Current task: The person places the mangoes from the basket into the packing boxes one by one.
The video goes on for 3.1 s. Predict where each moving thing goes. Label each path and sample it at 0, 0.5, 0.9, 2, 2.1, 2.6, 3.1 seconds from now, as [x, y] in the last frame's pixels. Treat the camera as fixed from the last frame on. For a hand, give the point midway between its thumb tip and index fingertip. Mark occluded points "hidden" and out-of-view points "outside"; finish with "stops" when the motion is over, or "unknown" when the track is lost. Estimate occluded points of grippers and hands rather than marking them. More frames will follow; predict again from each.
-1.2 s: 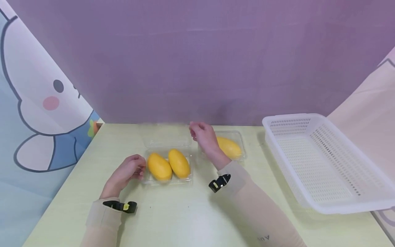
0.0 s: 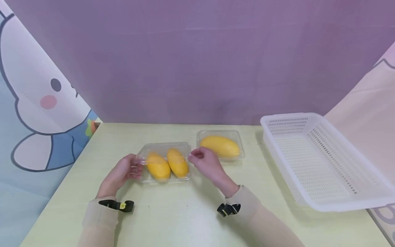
right hand: [188, 156] [189, 164] [190, 168] [187, 172] [187, 172] [186, 167] unknown

